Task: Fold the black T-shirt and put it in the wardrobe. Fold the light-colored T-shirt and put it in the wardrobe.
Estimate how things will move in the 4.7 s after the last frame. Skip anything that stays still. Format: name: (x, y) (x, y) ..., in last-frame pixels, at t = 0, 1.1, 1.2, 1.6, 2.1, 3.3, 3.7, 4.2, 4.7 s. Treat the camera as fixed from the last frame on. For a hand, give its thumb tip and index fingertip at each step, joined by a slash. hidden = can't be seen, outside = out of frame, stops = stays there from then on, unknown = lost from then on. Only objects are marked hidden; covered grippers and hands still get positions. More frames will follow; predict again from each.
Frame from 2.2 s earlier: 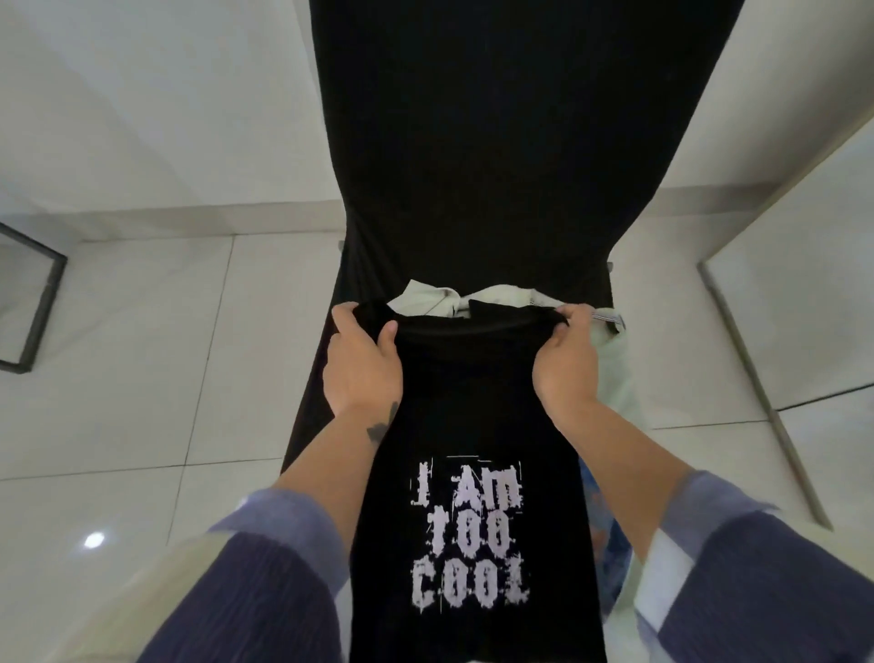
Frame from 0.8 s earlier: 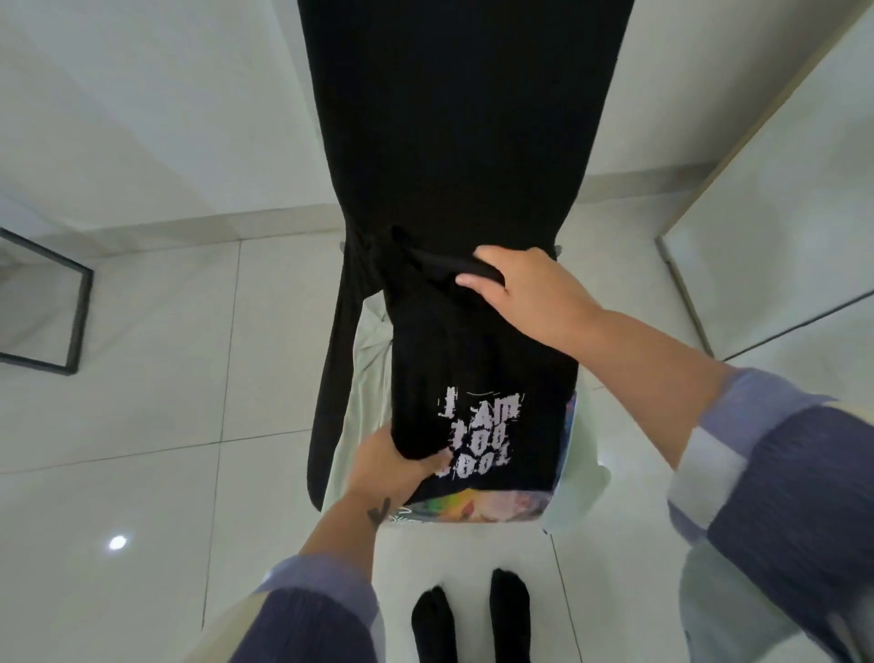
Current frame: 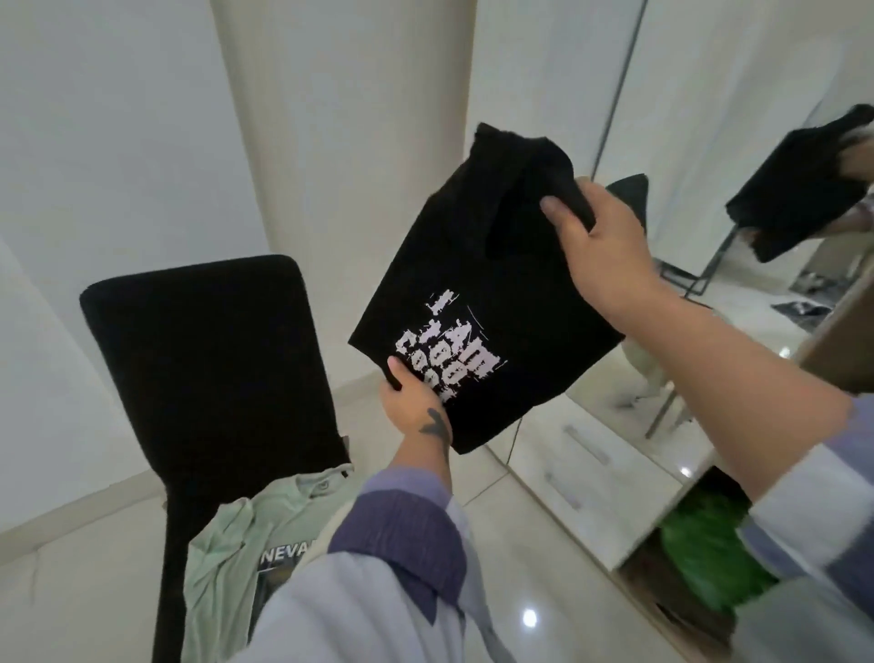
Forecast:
black printed T-shirt: (492, 294) outside outside outside outside hidden hidden hidden hidden
light green Nevada T-shirt: (259, 561) (259, 561) (259, 561) (259, 561) (259, 561) (259, 561) (259, 561) (259, 561) (299, 499)
left hand: (388, 361)/(406, 367) (850, 388)/(834, 382) (846, 396)/(833, 389) (813, 438)/(792, 418) (823, 485)/(814, 459) (378, 540)/(345, 500) (308, 509)/(281, 485) (317, 526)/(296, 465) (299, 534)/(299, 531)
right hand: (543, 193)/(541, 212) outside outside outside outside (464, 515)/(463, 473) (369, 504)/(368, 466) (350, 512)/(343, 461) (354, 509)/(364, 501)

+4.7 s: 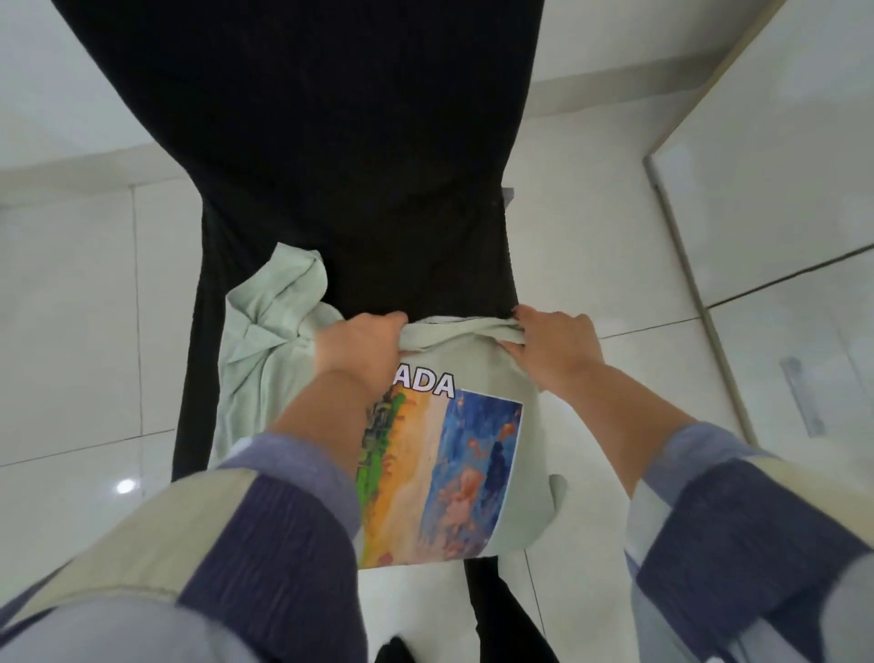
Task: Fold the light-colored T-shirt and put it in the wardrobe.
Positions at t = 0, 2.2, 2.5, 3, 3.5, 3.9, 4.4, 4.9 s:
light green Nevada T-shirt: (417, 431) hidden hidden hidden hidden hidden outside (373, 489)

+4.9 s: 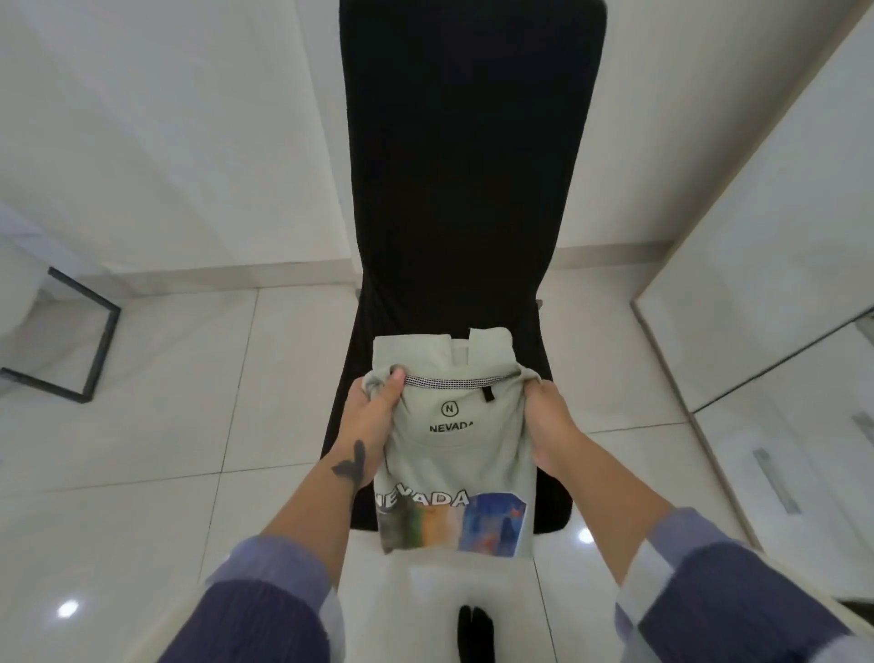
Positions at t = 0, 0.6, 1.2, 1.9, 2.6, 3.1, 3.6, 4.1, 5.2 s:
light green Nevada T-shirt: (453, 458) (447, 429) (449, 434) (592, 444) hidden hidden outside outside outside
left hand: (404, 366)/(400, 375) (399, 354)/(386, 350) (408, 368)/(382, 365) (440, 456)/(438, 468) outside unknown
right hand: (526, 381)/(510, 384) (480, 355)/(483, 331) (435, 353)/(446, 353) (699, 281)/(695, 325) unknown

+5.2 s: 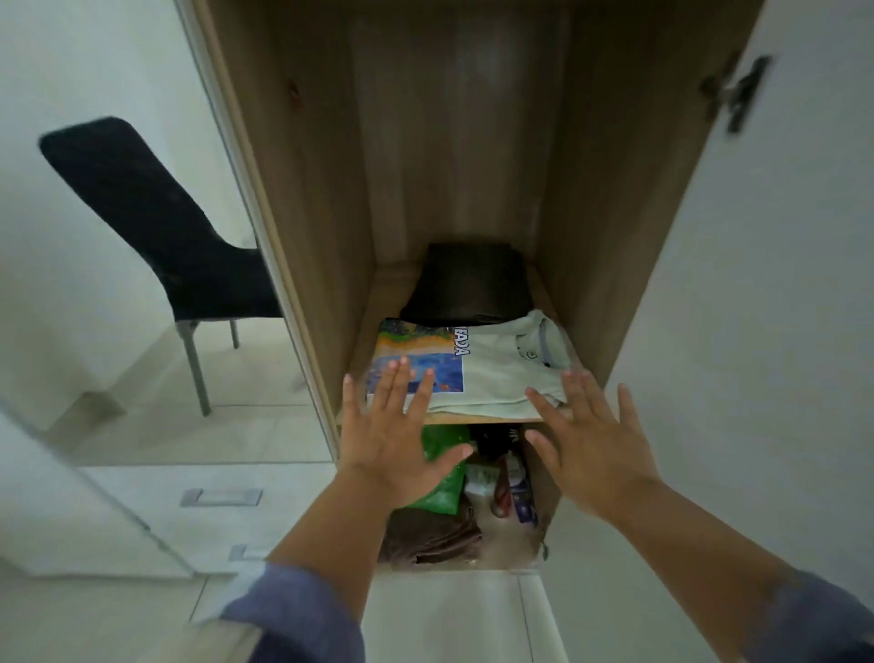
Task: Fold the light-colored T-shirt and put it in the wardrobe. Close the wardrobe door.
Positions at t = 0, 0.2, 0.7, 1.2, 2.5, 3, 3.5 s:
white wardrobe door: (765, 328) (765, 328) (765, 328) (765, 328) outside outside (547, 18)
left hand: (473, 440)/(430, 361) (518, 512)/(442, 372) unknown
right hand: (536, 427)/(528, 384) (614, 495)/(598, 405) unknown

